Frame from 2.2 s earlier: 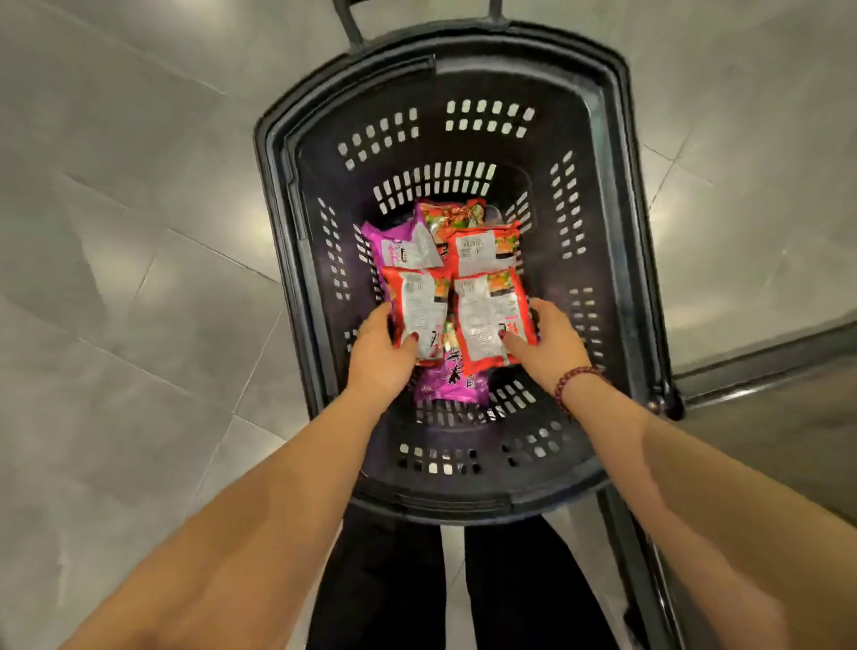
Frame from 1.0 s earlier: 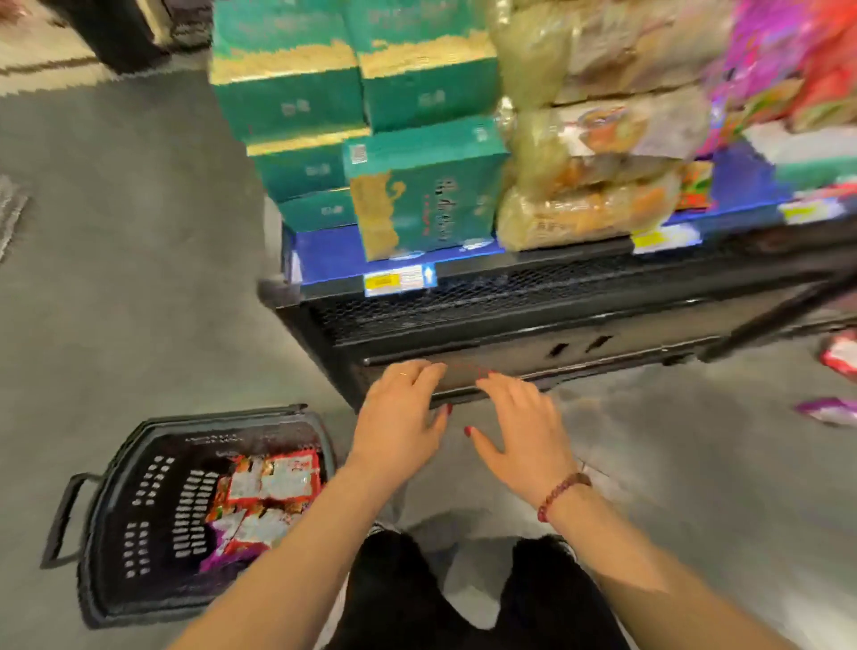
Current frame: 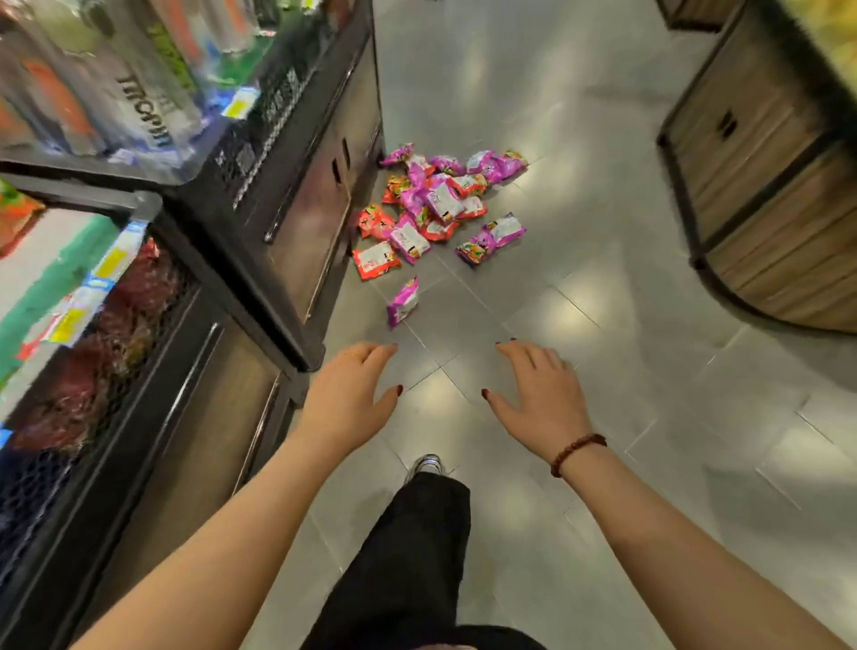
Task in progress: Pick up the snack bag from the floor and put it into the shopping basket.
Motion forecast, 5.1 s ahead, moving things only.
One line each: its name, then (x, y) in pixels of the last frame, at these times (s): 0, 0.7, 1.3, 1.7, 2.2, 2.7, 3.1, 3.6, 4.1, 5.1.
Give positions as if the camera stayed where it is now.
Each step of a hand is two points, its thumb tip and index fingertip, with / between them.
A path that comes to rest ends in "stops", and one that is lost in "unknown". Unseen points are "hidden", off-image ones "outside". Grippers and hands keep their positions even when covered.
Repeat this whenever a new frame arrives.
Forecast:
purple snack bag: (443, 201) (443, 201) (443, 201) (443, 201) (443, 201) (443, 203) (447, 189) (441, 119) (441, 37) (439, 119)
purple snack bag: (503, 230) (503, 230) (503, 230) (503, 230) (503, 230) (503, 229) (492, 209) (480, 119) (476, 35) (468, 110)
left hand: (400, 382)/(394, 338) (444, 167)/(436, 157) (462, 81)/(453, 72) (459, 88)/(448, 89) (463, 177)/(437, 175) (453, 211)/(429, 198) (456, 196)/(436, 187) (454, 124)/(429, 120) (462, 45)/(422, 39) (457, 127)/(426, 122)
right hand: (488, 392)/(501, 350) (526, 172)/(536, 156) (529, 80)/(535, 73) (520, 103)/(527, 102) (501, 194)/(508, 193) (489, 226)/(510, 222) (486, 207)/(497, 202) (482, 121)/(481, 110) (493, 21)/(475, 41) (477, 108)/(461, 104)

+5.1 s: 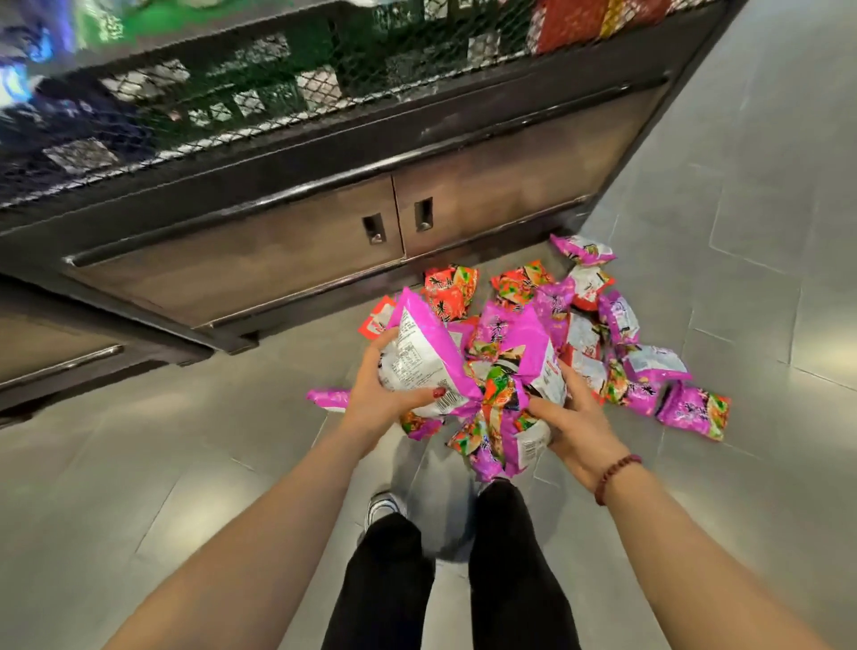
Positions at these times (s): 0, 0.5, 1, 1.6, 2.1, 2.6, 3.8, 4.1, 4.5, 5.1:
purple snack bag: (424, 357) (453, 355) (275, 400) outside outside outside outside outside outside outside
purple snack bag: (522, 386) (520, 375) (366, 384) outside outside outside outside outside outside outside
left hand: (436, 399)/(405, 337) (463, 386)/(438, 344) (308, 423)/(249, 375) outside outside outside outside outside outside outside
right hand: (519, 409)/(532, 362) (517, 390)/(524, 361) (378, 402)/(383, 342) outside outside outside outside outside outside outside

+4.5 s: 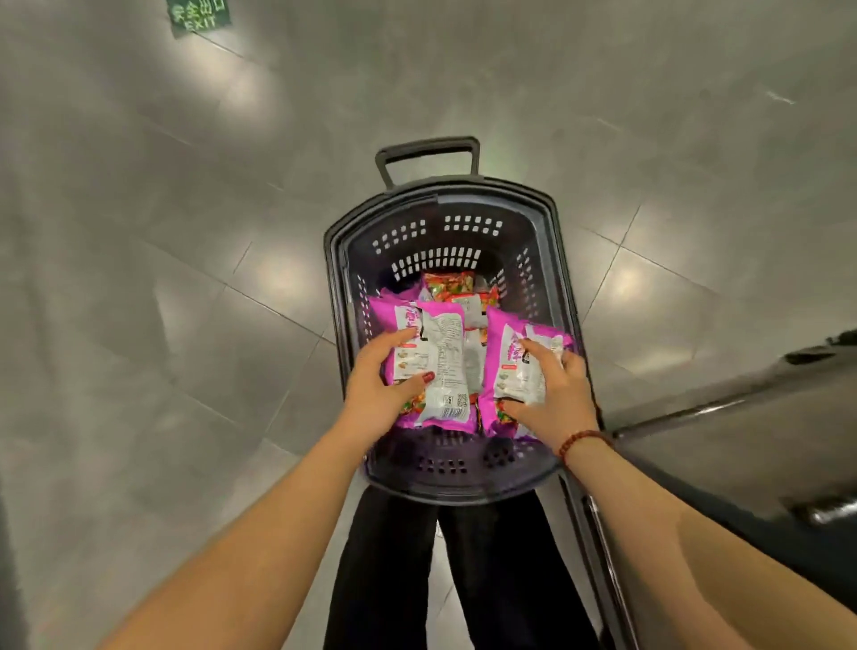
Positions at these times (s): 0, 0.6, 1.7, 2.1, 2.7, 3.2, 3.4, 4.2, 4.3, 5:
purple snack bag: (428, 365) (432, 363) (500, 611) hidden hidden hidden hidden hidden hidden hidden
purple snack bag: (524, 374) (474, 356) (568, 620) hidden hidden hidden hidden hidden hidden hidden
left hand: (429, 382)/(418, 336) (428, 383)/(420, 344) outside outside unknown
right hand: (499, 406)/(522, 341) (476, 397)/(489, 350) outside outside unknown

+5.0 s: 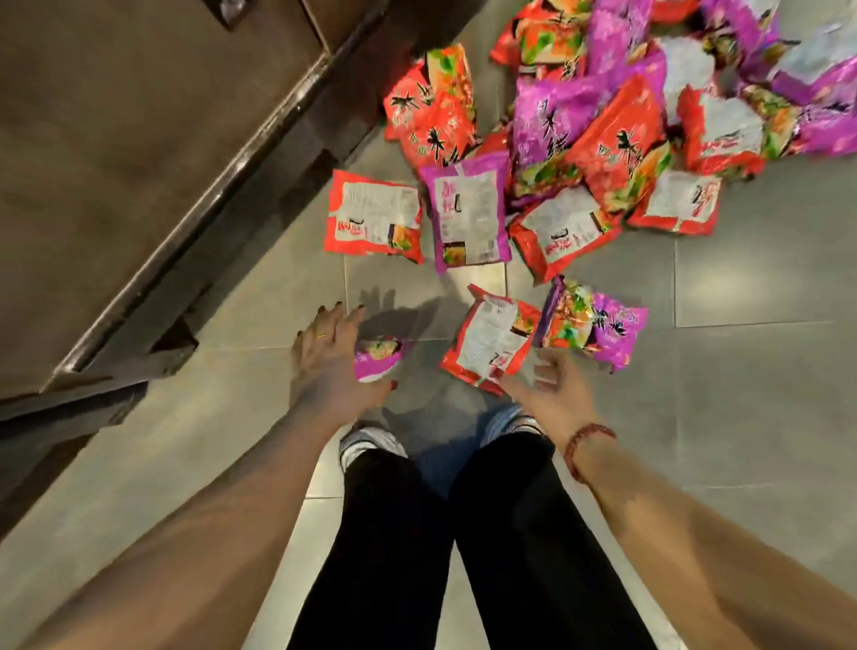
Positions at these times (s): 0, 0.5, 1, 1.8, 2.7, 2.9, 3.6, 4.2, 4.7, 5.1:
purple snack bag: (375, 359) (366, 355) (362, 340) outside hidden hidden hidden hidden hidden hidden
red snack bag: (491, 339) (493, 337) (468, 333) hidden hidden hidden hidden hidden hidden hidden
left hand: (397, 377)/(358, 304) (393, 370)/(364, 326) (367, 330)/(355, 320) unknown
right hand: (496, 382)/(529, 357) (476, 332)/(523, 345) (462, 348)/(471, 341) unknown

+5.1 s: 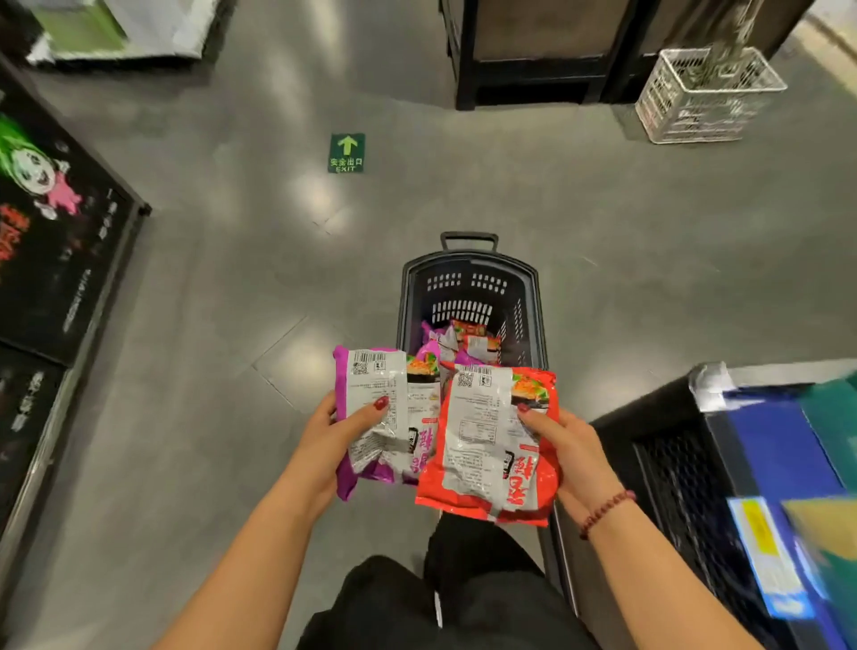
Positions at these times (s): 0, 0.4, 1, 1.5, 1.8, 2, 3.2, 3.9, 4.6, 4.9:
purple snack bag: (388, 415) (399, 291) (423, 283) (446, 306) (451, 315) (452, 321) (452, 316) (452, 316) hidden hidden
red snack bag: (490, 442) (486, 306) (501, 300) (489, 314) (488, 320) (483, 326) (481, 318) (481, 318) hidden hidden
left hand: (386, 411)/(379, 390) (396, 280)/(394, 275) (421, 273)/(416, 272) (445, 301)/(435, 297) (447, 305)/(439, 304) (447, 311)/(438, 307) (462, 276)/(474, 264) (494, 423)/(525, 431) outside outside
right hand: (516, 413)/(510, 408) (506, 286)/(507, 285) (511, 288)/(516, 293) (492, 307)/(495, 304) (490, 309)/(499, 310) (487, 317)/(492, 315) (507, 296)/(521, 284) (484, 491)/(526, 521) outside outside

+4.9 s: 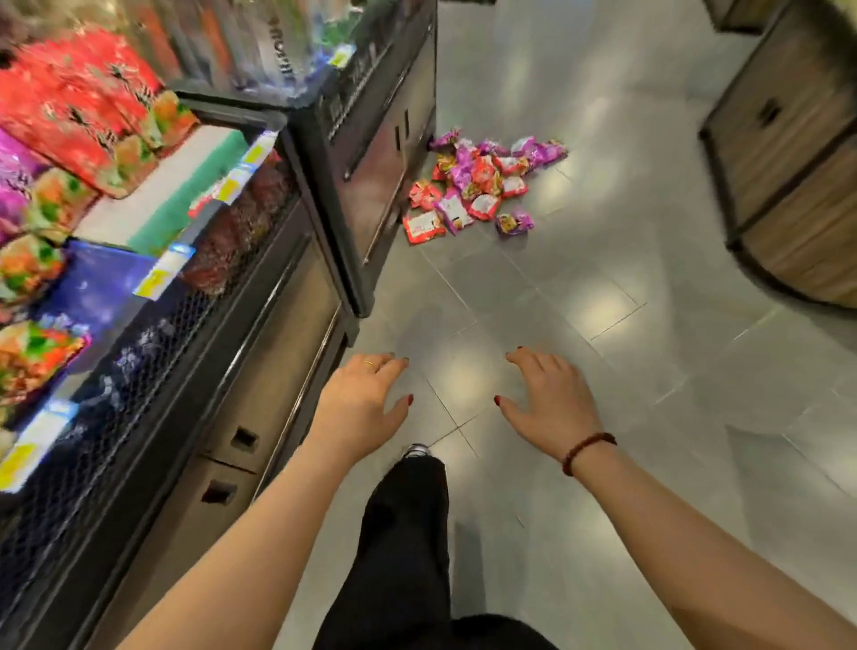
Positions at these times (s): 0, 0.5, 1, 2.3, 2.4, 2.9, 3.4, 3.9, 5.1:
red snack bag: (483, 206) (483, 206) (483, 206) (483, 206) (483, 206) (486, 206) (485, 215) (497, 185) (488, 19)
purple snack bag: (513, 224) (513, 224) (513, 224) (513, 224) (513, 224) (514, 223) (510, 219) (527, 184) (526, 11)
left hand: (404, 404)/(397, 372) (433, 214)/(433, 192) (475, 117)/(470, 104) (507, 126)/(497, 120) (501, 144)/(490, 138) (490, 198)/(479, 199) (494, 206)/(482, 211) (502, 177)/(498, 175) outside/(481, 2)
right hand: (498, 397)/(507, 358) (506, 230)/(519, 209) (542, 123)/(551, 112) (545, 128)/(551, 132) (536, 148)/(544, 154) (510, 204)/(516, 232) (506, 213)/(511, 214) (524, 175)/(529, 176) (535, 3)/outside

